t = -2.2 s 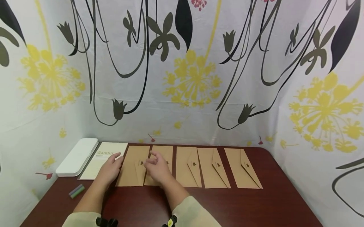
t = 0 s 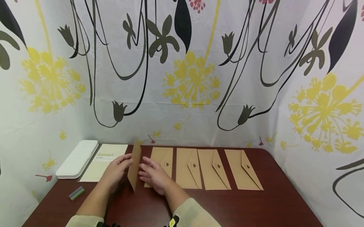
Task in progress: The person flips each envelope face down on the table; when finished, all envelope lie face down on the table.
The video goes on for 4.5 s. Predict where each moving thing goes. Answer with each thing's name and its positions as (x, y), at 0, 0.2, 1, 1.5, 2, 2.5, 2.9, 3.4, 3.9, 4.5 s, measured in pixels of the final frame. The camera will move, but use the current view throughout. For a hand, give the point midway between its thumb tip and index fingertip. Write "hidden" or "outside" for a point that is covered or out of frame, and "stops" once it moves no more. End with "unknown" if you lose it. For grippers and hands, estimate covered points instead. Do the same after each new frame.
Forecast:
left hand: (136, 157) (132, 156) (128, 164) (141, 158) (160, 155) (157, 160) (159, 161) (158, 162) (165, 164) (170, 160)
right hand: (145, 161) (148, 160) (153, 157) (161, 155) (176, 156) (177, 158) (176, 159) (176, 159) (176, 159) (169, 160)

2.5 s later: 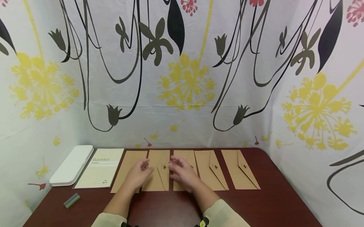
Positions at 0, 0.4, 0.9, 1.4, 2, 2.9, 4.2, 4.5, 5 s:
left hand: (154, 163) (155, 164) (154, 165) (161, 166) (167, 162) (152, 159) (166, 162) (177, 162) (181, 161)
right hand: (173, 160) (172, 161) (173, 161) (173, 161) (165, 163) (167, 165) (192, 158) (202, 158) (204, 158)

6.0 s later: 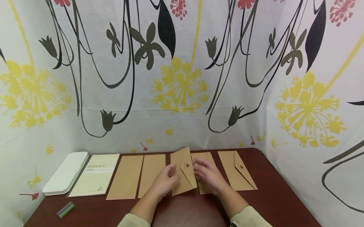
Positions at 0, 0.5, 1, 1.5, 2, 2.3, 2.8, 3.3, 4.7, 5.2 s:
brown paper envelope: (206, 161) (206, 161) (206, 161) (206, 161) (206, 161) (206, 161) (206, 161) (206, 161) (206, 161) (215, 169)
left hand: (182, 170) (186, 168) (186, 165) (177, 163) (173, 167) (171, 169) (172, 168) (188, 168) (207, 169) (211, 172)
right hand: (198, 162) (191, 166) (185, 168) (184, 171) (192, 167) (193, 166) (193, 166) (206, 159) (226, 161) (225, 161)

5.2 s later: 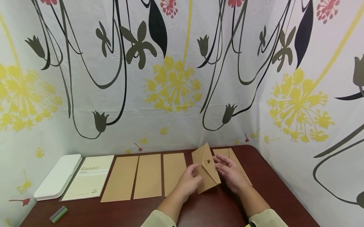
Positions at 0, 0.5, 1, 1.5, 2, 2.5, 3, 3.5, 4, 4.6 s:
left hand: (206, 170) (212, 168) (211, 168) (205, 164) (199, 169) (199, 169) (211, 172) (227, 166) (236, 170) (239, 171)
right hand: (219, 159) (212, 161) (209, 162) (214, 161) (218, 160) (219, 159) (224, 157) (245, 156) (250, 157) (247, 160)

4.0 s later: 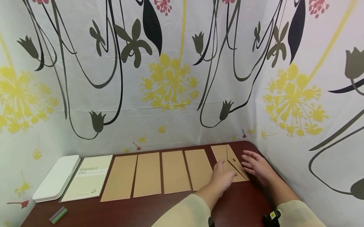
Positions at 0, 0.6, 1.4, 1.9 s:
right hand: (247, 153) (244, 156) (236, 158) (240, 159)

